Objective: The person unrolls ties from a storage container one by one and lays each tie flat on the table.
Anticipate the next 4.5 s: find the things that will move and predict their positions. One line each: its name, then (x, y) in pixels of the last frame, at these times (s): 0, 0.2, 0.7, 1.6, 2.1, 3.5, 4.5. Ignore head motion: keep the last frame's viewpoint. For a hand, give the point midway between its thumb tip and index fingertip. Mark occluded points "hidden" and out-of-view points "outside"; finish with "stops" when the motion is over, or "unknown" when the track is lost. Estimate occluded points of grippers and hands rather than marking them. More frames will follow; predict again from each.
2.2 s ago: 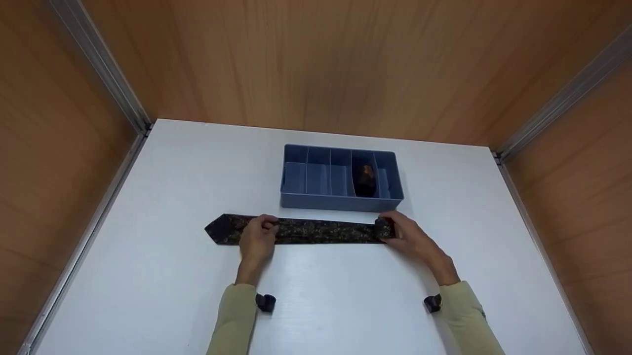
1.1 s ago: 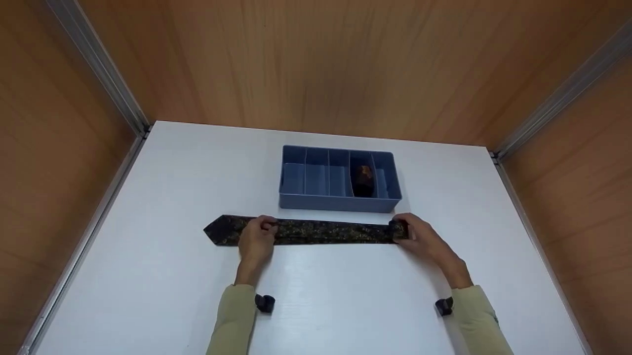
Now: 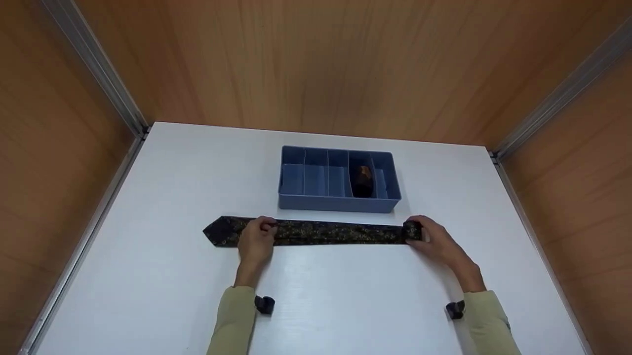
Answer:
dark green floral tie: (316, 233) (317, 233) (321, 233) (326, 233) (328, 233) (337, 233) (344, 233)
right hand: (403, 232) (405, 232) (413, 233) (422, 233) (429, 233) (449, 236) (463, 238)

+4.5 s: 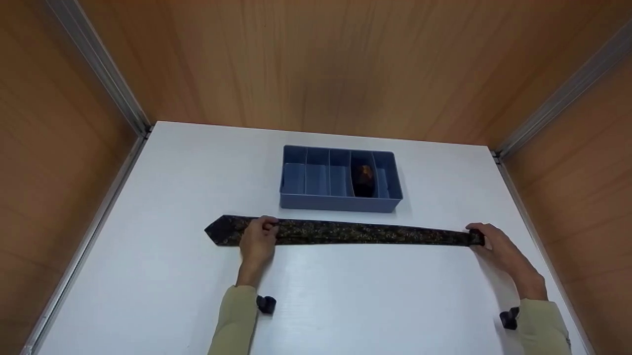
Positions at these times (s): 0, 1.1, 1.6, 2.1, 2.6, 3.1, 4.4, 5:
dark green floral tie: (346, 233) (350, 233) (352, 233) (355, 232) stops
right hand: (465, 238) (476, 239) (481, 238) (493, 243) (503, 242) (509, 246) stops

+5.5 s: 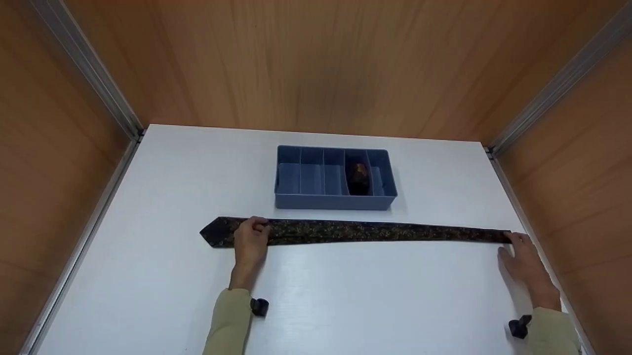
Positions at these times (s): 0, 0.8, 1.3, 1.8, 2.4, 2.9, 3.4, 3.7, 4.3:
right hand: (498, 240) (490, 230) (481, 217) (472, 208) (463, 199) (451, 194) (438, 190) (428, 187) (416, 180)

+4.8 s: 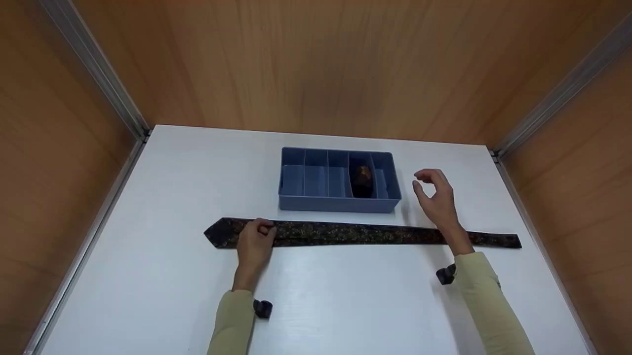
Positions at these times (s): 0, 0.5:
right hand: (410, 178) (397, 176)

